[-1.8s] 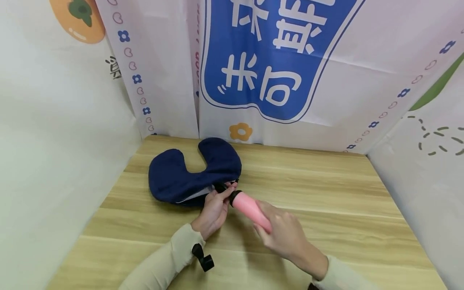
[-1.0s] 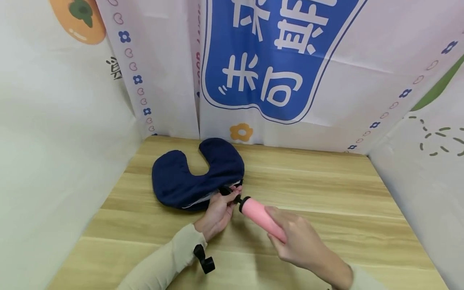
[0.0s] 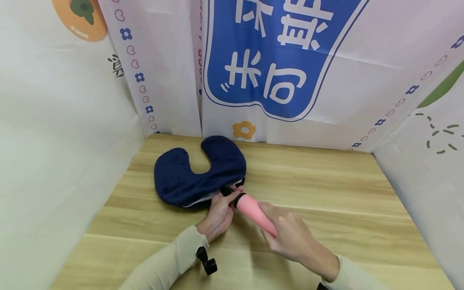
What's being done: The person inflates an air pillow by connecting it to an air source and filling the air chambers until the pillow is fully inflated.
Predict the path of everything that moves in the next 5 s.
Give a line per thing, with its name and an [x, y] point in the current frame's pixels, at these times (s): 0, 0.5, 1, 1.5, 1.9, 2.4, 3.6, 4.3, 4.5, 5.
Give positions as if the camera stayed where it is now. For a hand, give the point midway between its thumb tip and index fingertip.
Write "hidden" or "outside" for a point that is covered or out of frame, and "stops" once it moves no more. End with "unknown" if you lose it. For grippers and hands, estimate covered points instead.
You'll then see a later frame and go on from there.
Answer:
pink hand air pump: [252, 210] [284, 219] [257, 209] [277, 219] [257, 212] [280, 221] [256, 212] [271, 219] [259, 215] [283, 225]
left hand: [231, 188] [227, 179] [230, 184] [232, 184] [231, 187] [232, 185] [236, 189] [232, 186] [233, 189] [231, 182]
right hand: [255, 216] [287, 225] [259, 215] [282, 224] [261, 219] [285, 229] [260, 218] [276, 227] [261, 220] [285, 232]

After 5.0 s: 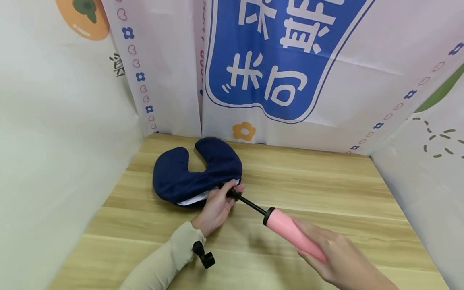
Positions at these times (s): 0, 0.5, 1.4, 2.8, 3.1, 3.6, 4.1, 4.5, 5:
navy blue U-shaped neck pillow: [199, 180] [202, 182] [201, 181] [197, 182] [198, 183] [189, 174] [195, 182] stops
pink hand air pump: [284, 226] [256, 210] [256, 209] [279, 222] [249, 209] [280, 218] [249, 208] [278, 222] [246, 209]
left hand: [231, 183] [234, 184] [236, 185] [229, 184] [229, 185] [220, 173] [228, 181] [224, 176] [228, 184]
right hand: [286, 234] [259, 217] [258, 217] [283, 229] [252, 216] [290, 229] [253, 215] [285, 232] [249, 216]

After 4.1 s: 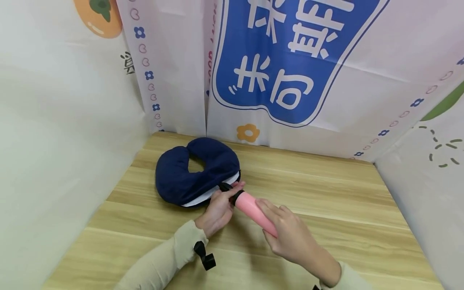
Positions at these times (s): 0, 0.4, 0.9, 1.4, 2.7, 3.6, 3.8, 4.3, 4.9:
pink hand air pump: [252, 209] [280, 223] [249, 209] [279, 227] [251, 213] [261, 214] [262, 215] [273, 219] [283, 225]
left hand: [232, 182] [227, 176] [231, 184] [230, 181] [234, 185] [244, 187] [240, 185] [242, 182] [237, 181]
right hand: [256, 215] [287, 233] [252, 217] [284, 237] [254, 218] [265, 221] [263, 221] [275, 225] [285, 232]

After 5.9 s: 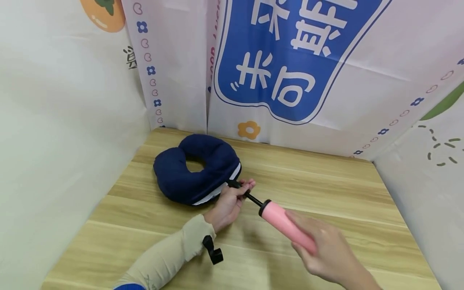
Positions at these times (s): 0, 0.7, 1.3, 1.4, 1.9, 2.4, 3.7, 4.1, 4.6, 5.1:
navy blue U-shaped neck pillow: [199, 180] [194, 177] [197, 181] [198, 181] [198, 176] [199, 175] [197, 176] [203, 179] [211, 181] [211, 182]
pink hand air pump: [279, 219] [281, 222] [261, 213] [263, 213] [264, 212] [268, 210] [281, 209] [325, 196] [323, 196] [321, 196]
left hand: [239, 181] [237, 181] [233, 190] [227, 193] [213, 182] [214, 181] [210, 180] [216, 183] [226, 188] [226, 189]
right hand: [282, 227] [284, 230] [264, 220] [265, 220] [268, 220] [269, 212] [246, 199] [290, 181] [287, 183] [285, 184]

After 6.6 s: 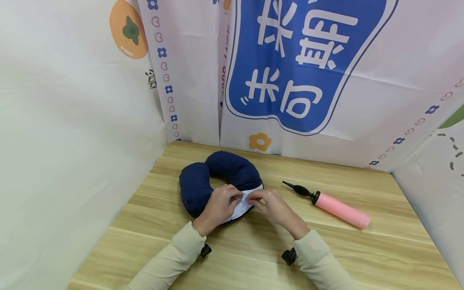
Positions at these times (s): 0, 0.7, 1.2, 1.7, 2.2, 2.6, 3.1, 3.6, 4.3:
navy blue U-shaped neck pillow: [221, 189] [222, 189] [223, 190] [225, 192] [225, 192] [226, 191] [226, 196] [225, 197] [237, 186]
left hand: [236, 197] [236, 197] [235, 198] [236, 199] [230, 195] [237, 202] [240, 215] [232, 214] [207, 186]
right hand: [241, 202] [237, 200] [236, 201] [236, 202] [237, 203] [244, 204] [265, 192] [261, 195] [246, 210]

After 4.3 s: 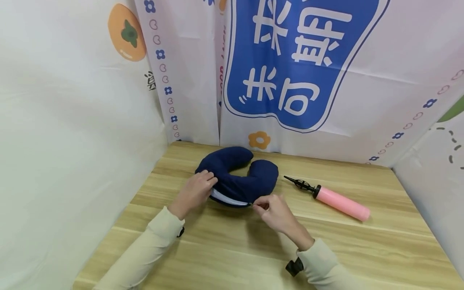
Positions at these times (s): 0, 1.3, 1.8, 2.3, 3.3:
navy blue U-shaped neck pillow: [236, 184] [232, 184] [231, 176] [233, 175] [237, 177]
left hand: [207, 184] [230, 209] [226, 199] [217, 197] [220, 200]
right hand: [246, 207] [231, 213] [229, 193] [238, 191] [232, 197]

